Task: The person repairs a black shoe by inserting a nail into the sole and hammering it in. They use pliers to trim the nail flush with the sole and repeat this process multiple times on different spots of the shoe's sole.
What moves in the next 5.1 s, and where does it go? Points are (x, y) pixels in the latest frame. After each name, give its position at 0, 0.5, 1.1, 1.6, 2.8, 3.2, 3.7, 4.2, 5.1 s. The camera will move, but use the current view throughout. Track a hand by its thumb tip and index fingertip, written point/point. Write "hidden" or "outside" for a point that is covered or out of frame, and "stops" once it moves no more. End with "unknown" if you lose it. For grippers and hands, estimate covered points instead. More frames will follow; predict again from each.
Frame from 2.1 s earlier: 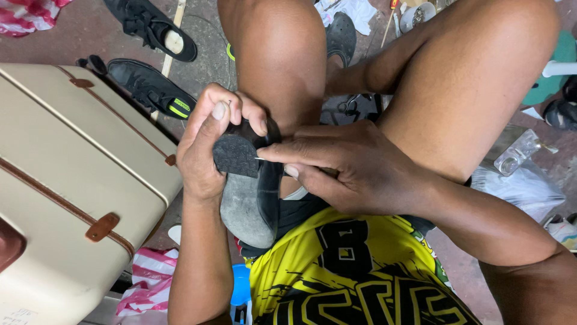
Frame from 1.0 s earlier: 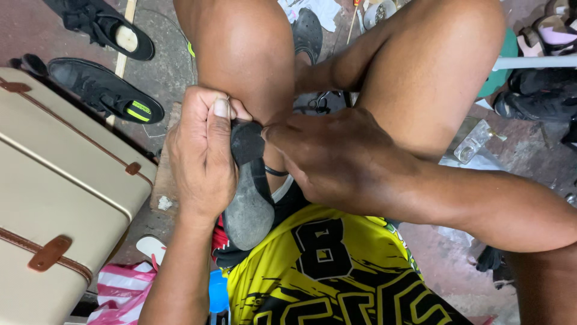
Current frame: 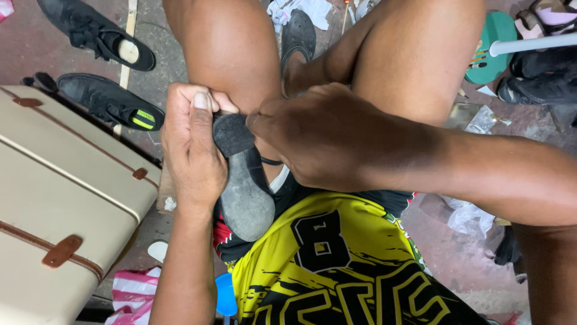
black heeled shoe with grey sole: (243, 179) (231, 179) (238, 180) (236, 180) (241, 178) (241, 177) (229, 179) (235, 179) (271, 136)
awl with wooden handle: hidden (260, 89) (247, 87) (270, 117) (247, 134) (260, 128) (288, 118) (298, 123) (317, 108)
left hand: (199, 95)/(213, 106) (180, 108)/(196, 113) (200, 101)/(217, 114) (188, 101)/(207, 107) (192, 98)/(209, 106) (187, 99)/(204, 107) (172, 107)/(193, 119) (183, 109)/(206, 119) (235, 57)/(257, 57)
right hand: (276, 143)/(284, 147) (238, 106)/(237, 94) (216, 102)/(218, 97) (248, 136)/(247, 132) (245, 134)/(245, 124) (241, 137)/(243, 121) (263, 131)/(261, 118) (274, 137)/(290, 132) (290, 121)/(307, 110)

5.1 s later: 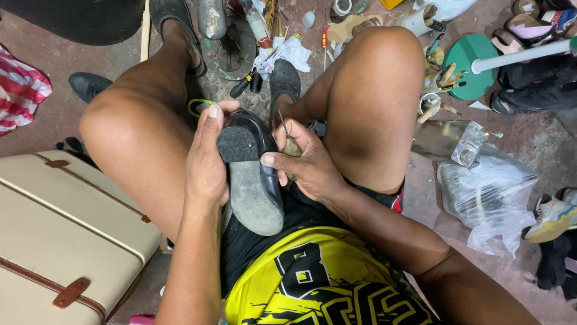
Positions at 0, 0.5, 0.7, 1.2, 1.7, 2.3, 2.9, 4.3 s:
black heeled shoe with grey sole: (251, 173) (255, 156) (257, 149) (242, 122) (201, 35) outside outside outside
awl with wooden handle: (290, 144) (299, 138) (298, 135) (313, 129) (357, 111) (305, 137) (296, 145) (244, 83)
left hand: (211, 112)/(234, 109) (248, 134)/(244, 99) (275, 143)/(243, 97) (255, 112)/(236, 68) (213, 40)/outside outside outside (193, 31)/(239, 23)
right hand: (267, 159)/(283, 147) (275, 143)/(291, 135) (277, 138)/(290, 133) (295, 127)/(307, 129) (335, 115)/(344, 116) (283, 150)/(300, 148) (271, 157)/(273, 149) (240, 45)/(241, 49)

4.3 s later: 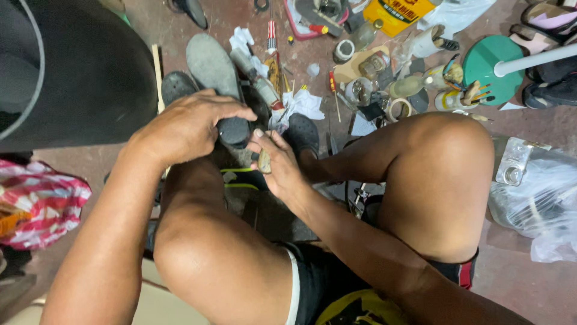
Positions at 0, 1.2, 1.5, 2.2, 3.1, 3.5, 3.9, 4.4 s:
black heeled shoe with grey sole: (217, 86) (220, 96) stops
awl with wooden handle: (264, 161) (255, 175) (252, 178) (255, 168) (295, 196) (381, 221) (506, 202) hidden
left hand: (209, 132)/(250, 114) (205, 146)/(225, 115) (205, 143)/(225, 113) (203, 154)/(219, 122) (227, 146)/(208, 133) (224, 141)/(215, 135) (215, 141)/(212, 138) (217, 150)/(206, 139)
right hand: (253, 127)/(254, 130) (251, 140)/(234, 143) (237, 143)/(239, 135) (249, 140)/(253, 140) (281, 168)/(274, 170) (373, 201)/(361, 198) (524, 184)/(501, 187) (410, 128)/(407, 127)

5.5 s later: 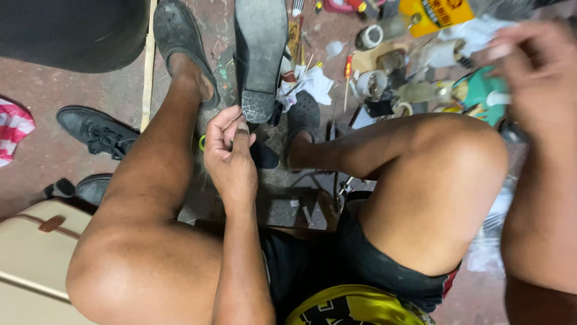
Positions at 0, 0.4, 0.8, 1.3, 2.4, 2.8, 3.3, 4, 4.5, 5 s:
left hand: (242, 125)/(237, 110) (247, 118)/(245, 103) (244, 117)/(243, 102) (239, 121)/(236, 103) (241, 132)/(241, 124) (245, 119)/(239, 110) (245, 119)/(238, 109) (245, 120)/(239, 111) (242, 118)/(234, 109) (242, 108)/(240, 104)
right hand: (496, 48)/(497, 48) (293, 120)/(290, 105) (264, 113)/(265, 105) (254, 113)/(261, 109) (253, 123)/(257, 120) (251, 108)/(254, 104) (248, 107)/(251, 102) (247, 109)/(251, 105) (246, 112)/(248, 110) (248, 102)/(257, 101)

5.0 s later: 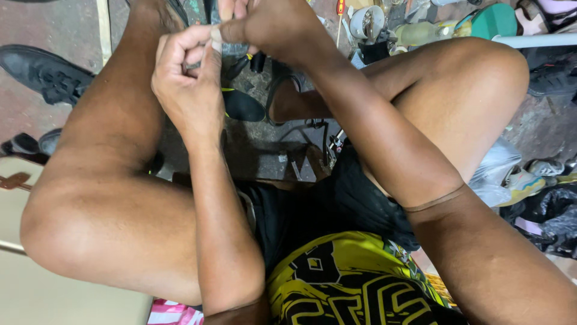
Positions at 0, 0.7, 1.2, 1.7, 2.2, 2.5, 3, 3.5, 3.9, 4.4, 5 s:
cobbler's hammer: hidden hidden hidden hidden (531, 124) (292, 40) (281, 66) (293, 59) (290, 65) (290, 53) (285, 61)
left hand: (214, 41)/(211, 35) (206, 44)/(200, 38) (160, 44)/(154, 44) (169, 42)/(164, 42) (213, 33)/(208, 27) (226, 28)/(220, 21) (229, 29)/(223, 22) (226, 32)/(219, 23) (223, 33)/(217, 25) (226, 31)/(217, 16) (224, 28)/(217, 16)
right hand: (222, 34)/(232, 33) (492, 116)/(496, 91) (333, 152)/(330, 144) (333, 154)/(331, 147) (517, 118)/(538, 81) (313, 104)/(314, 61) (302, 112)/(308, 70) (301, 109)/(308, 69) (298, 111)/(305, 72) (304, 114)/(308, 77) (295, 110)/(300, 73)

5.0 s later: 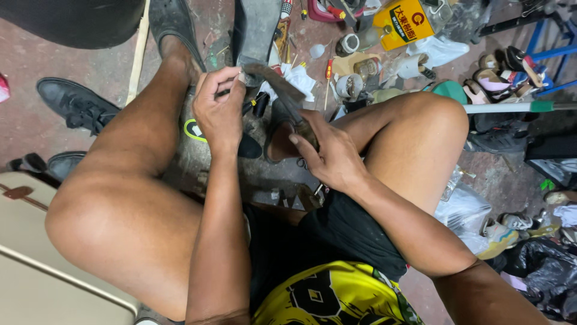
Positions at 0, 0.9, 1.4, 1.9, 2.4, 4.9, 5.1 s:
cobbler's hammer: (288, 102) (293, 97) (281, 109) (284, 107) (291, 105) (352, 197) (352, 197)
right hand: (294, 140)/(299, 112) (298, 140)/(303, 116) (290, 144)/(294, 115) (289, 141)/(297, 115) (293, 140)/(299, 115) (318, 199)/(331, 190) (316, 200)/(320, 191)

